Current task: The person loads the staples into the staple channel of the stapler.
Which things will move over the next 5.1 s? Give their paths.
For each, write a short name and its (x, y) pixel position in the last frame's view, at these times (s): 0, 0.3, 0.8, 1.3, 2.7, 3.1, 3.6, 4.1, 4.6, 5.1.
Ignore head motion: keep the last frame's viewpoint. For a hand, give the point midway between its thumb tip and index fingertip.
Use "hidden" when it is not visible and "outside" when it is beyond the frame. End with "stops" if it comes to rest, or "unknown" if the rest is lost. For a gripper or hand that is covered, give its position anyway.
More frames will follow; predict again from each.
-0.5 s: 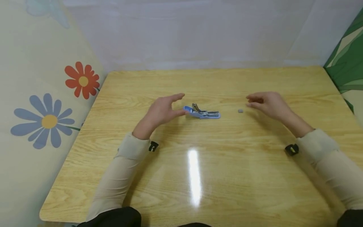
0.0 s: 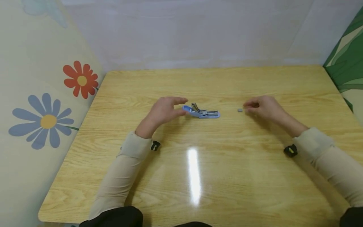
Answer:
short silver staple strip: (240, 110) (240, 110) (240, 110) (240, 110) (240, 106) (240, 103) (240, 100) (241, 95) (239, 94) (235, 94)
right hand: (232, 108) (231, 109) (230, 110) (229, 110) (228, 105) (228, 102) (227, 100) (228, 95) (226, 95) (223, 94)

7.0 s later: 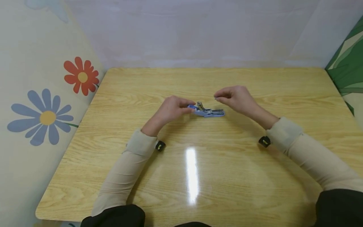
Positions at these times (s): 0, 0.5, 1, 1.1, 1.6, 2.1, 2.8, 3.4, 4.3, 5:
short silver staple strip: (217, 99) (216, 103) (215, 107) (215, 108) (215, 110) (215, 110) (215, 111) (214, 111) hidden hidden
right hand: (203, 98) (204, 103) (203, 107) (203, 108) (204, 110) (204, 110) (203, 111) (203, 111) (210, 110) (210, 109)

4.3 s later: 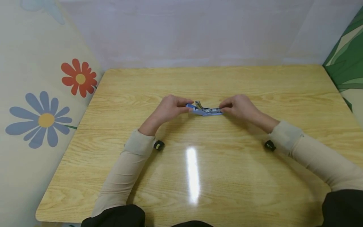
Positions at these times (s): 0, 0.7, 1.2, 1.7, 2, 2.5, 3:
small blue stapler: (204, 111) (204, 110) (208, 110) (211, 109) (213, 109) (217, 109) (219, 110)
left hand: (182, 106) (182, 105) (189, 100) (199, 98) (203, 100) (209, 104) (210, 107)

